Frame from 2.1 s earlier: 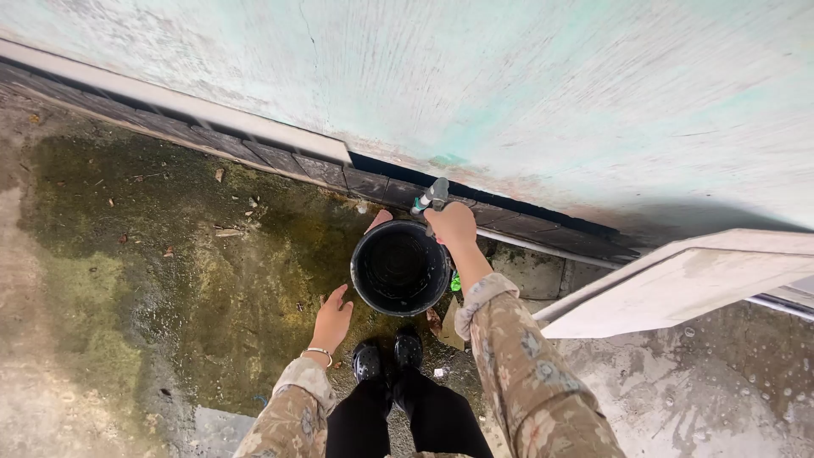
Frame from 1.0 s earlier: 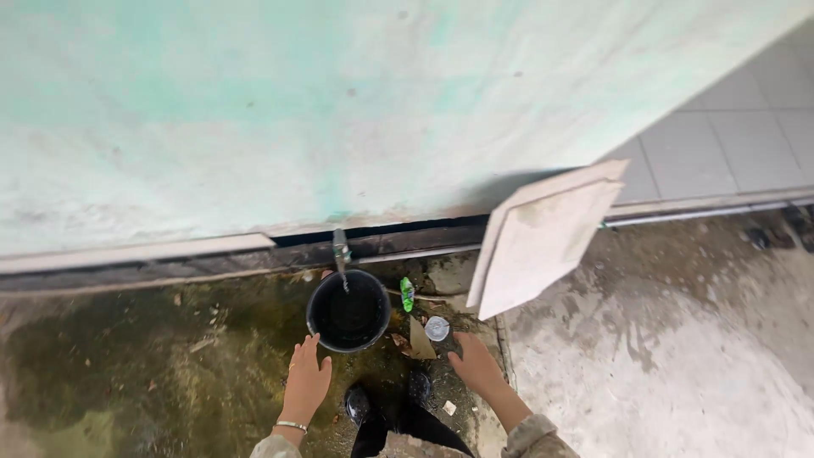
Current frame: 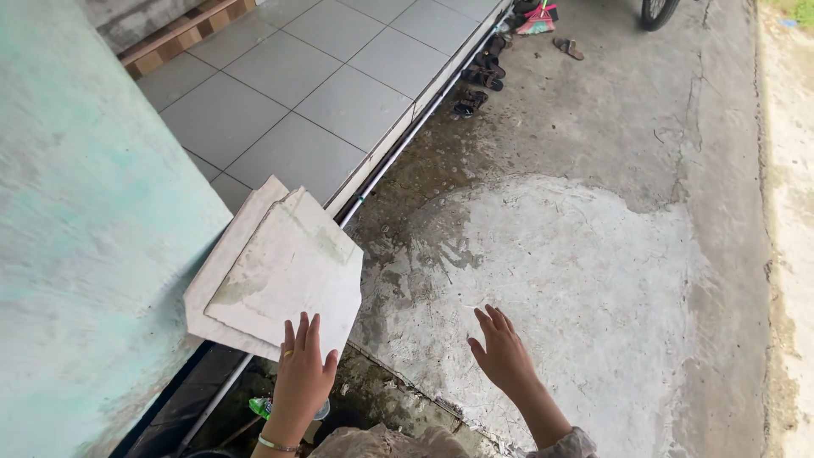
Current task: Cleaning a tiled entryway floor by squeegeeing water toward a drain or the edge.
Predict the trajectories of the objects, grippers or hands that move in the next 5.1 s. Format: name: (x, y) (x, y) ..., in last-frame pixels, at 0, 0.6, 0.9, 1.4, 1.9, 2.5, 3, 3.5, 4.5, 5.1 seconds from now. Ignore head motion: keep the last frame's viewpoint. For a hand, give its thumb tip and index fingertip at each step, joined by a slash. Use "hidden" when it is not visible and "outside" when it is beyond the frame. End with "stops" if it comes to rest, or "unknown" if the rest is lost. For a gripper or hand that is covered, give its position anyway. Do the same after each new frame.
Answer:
left hand: (335, 352)/(313, 317) (362, 236)/(352, 204) (415, 188)/(412, 156) (458, 128)/(456, 99) (500, 47)/(495, 19) outside outside outside outside outside
right hand: (469, 340)/(479, 310) (486, 254)/(502, 227) (489, 216)/(507, 191) (519, 155)/(542, 129) (563, 56)/(584, 33) outside outside outside outside outside

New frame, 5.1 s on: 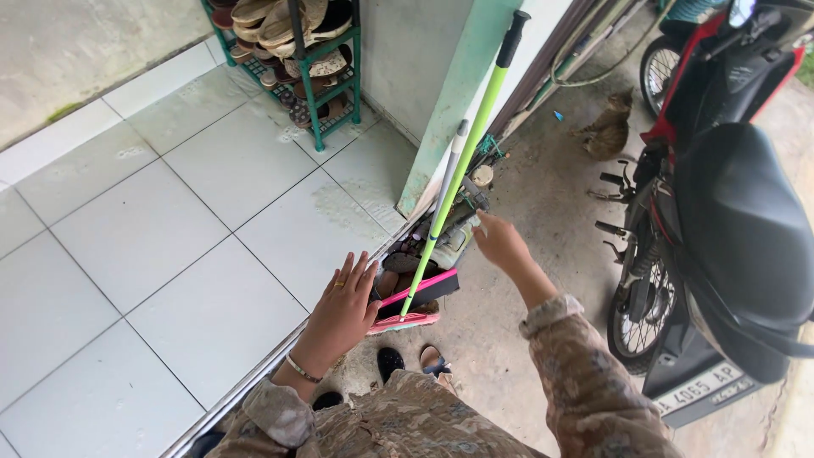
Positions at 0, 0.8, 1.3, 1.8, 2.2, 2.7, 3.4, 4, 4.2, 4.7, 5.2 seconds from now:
pink floor squeegee with grey handle: (439, 210) (450, 232) (509, 252) (550, 244) (532, 250) (342, 271) outside outside outside outside outside
left hand: (378, 302)/(372, 262) (361, 315)/(346, 282) (368, 317)/(352, 283) (371, 326)/(353, 292) (352, 348)/(329, 317) outside outside outside outside outside outside
right hand: (474, 228)/(479, 209) (463, 157)/(471, 155) (553, 180)/(564, 187) (594, 166)/(614, 175) (597, 176)/(620, 182) (252, 344)/(250, 324) outside outside unknown

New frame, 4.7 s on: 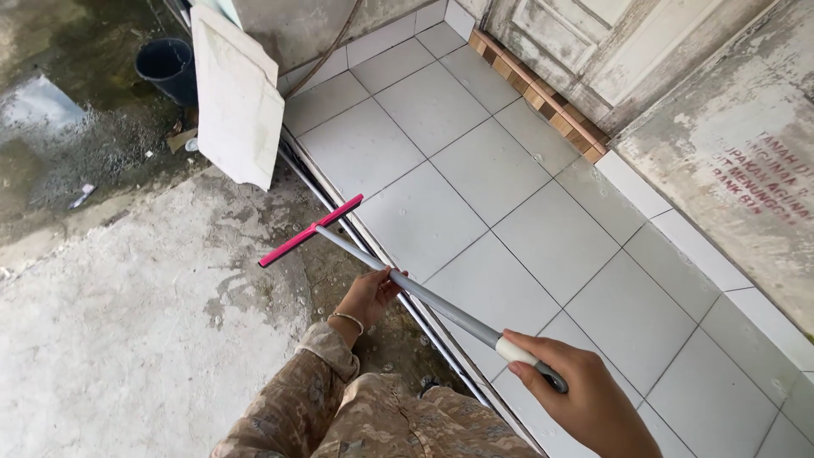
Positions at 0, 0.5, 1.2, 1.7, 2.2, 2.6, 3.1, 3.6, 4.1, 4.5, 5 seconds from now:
pink floor squeegee with grey handle: (404, 282) (400, 180) (385, 101) (373, 93) (393, 118) (407, 115) (390, 95) (381, 95) (367, 117) (406, 130) (404, 131)
left hand: (385, 266)/(393, 271) (402, 186)/(407, 192) (396, 120)/(395, 122) (394, 123)/(378, 118) (415, 150)/(396, 143) (431, 143)/(414, 140) (405, 123)/(391, 115) (398, 127)/(384, 117) (389, 148)/(373, 140) (432, 153)/(412, 150) (429, 154)/(402, 159)
right hand: (512, 368)/(503, 331) (465, 263)/(468, 235) (429, 136)/(429, 124) (432, 126)/(425, 111) (448, 147)/(445, 139) (469, 146)/(468, 137) (416, 130)/(422, 120) (414, 139)/(416, 124) (413, 154)/(411, 140) (467, 177)/(462, 165) (467, 178)/(485, 191)

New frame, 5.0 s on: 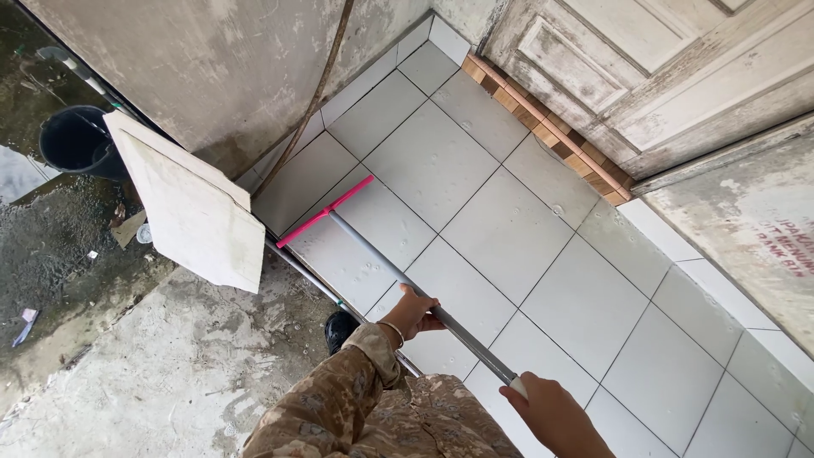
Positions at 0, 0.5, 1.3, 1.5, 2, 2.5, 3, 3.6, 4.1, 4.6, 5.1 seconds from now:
pink floor squeegee with grey handle: (404, 280) (363, 236) (442, 298) (453, 309) (418, 213) (396, 152) (465, 207) (420, 122) (443, 169) (493, 213) (432, 101)
left hand: (438, 298)/(400, 288) (390, 251)/(366, 240) (474, 332)/(468, 316) (484, 343)/(483, 330) (434, 237)/(436, 229) (408, 175)/(408, 166) (475, 233)/(480, 215) (430, 151)/(431, 142) (451, 196)/(457, 181) (498, 238)/(502, 230) (444, 132)/(443, 123)
right hand: (504, 387)/(527, 403) (421, 303)/(415, 278) (536, 389)/(518, 358) (554, 408)/(538, 376) (499, 280)/(486, 258) (458, 185)/(446, 176) (541, 255)/(529, 240) (484, 149)/(476, 141) (501, 214)/(496, 204) (567, 272)/(558, 261) (498, 130)/(491, 124)

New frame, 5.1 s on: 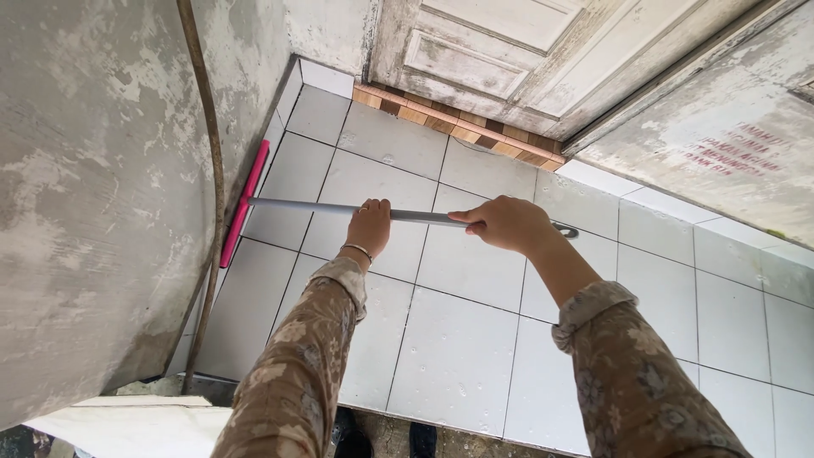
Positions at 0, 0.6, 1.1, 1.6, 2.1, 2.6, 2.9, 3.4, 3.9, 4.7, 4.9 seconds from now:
pink floor squeegee with grey handle: (369, 211) (477, 245) (464, 280) (406, 253) (338, 190) (332, 191) (347, 256) (356, 291) (334, 190) (365, 300) (394, 346)
left hand: (390, 220)/(382, 211) (488, 252)/(485, 241) (482, 296)/(467, 269) (413, 275)/(405, 261) (346, 223)/(340, 199) (323, 225)/(340, 209) (331, 298)/(365, 289) (358, 356)/(371, 350) (332, 224)/(342, 216) (378, 370)/(395, 354) (417, 457)/(437, 428)
right hand: (466, 234)/(452, 222) (593, 261)/(571, 250) (568, 345)/(558, 323) (419, 349)/(422, 325) (327, 250)/(340, 233) (313, 246)/(326, 224) (346, 341)/(360, 315) (366, 415)/(379, 380) (330, 246)/(341, 230) (398, 413)/(404, 377) outside/(442, 446)

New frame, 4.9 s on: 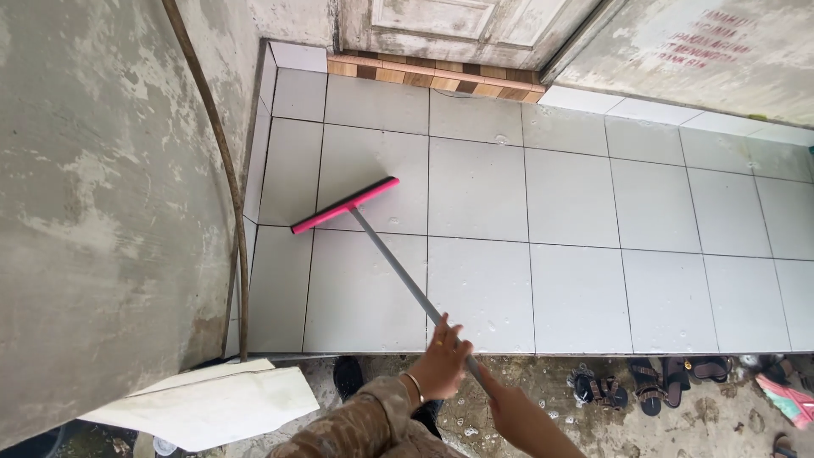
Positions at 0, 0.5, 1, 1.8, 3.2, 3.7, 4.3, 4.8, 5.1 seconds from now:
pink floor squeegee with grey handle: (413, 290) (453, 315) (384, 287) (523, 367) (553, 359) (462, 231) (401, 162) (421, 222) (475, 298)
left hand: (458, 377)/(470, 349) (500, 373)/(516, 362) (409, 307)/(412, 302) (591, 418)/(591, 410) (623, 409)/(611, 392) (473, 271)/(479, 266) (401, 195)/(410, 184) (432, 272)/(437, 262) (495, 381)/(514, 370)
right hand: (490, 399)/(477, 364) (556, 413)/(538, 375) (459, 345)/(445, 319) outside/(649, 433) outside/(682, 424) (496, 322)/(498, 294) (411, 215)/(415, 202) (443, 304)/(449, 283) (523, 434)/(523, 400)

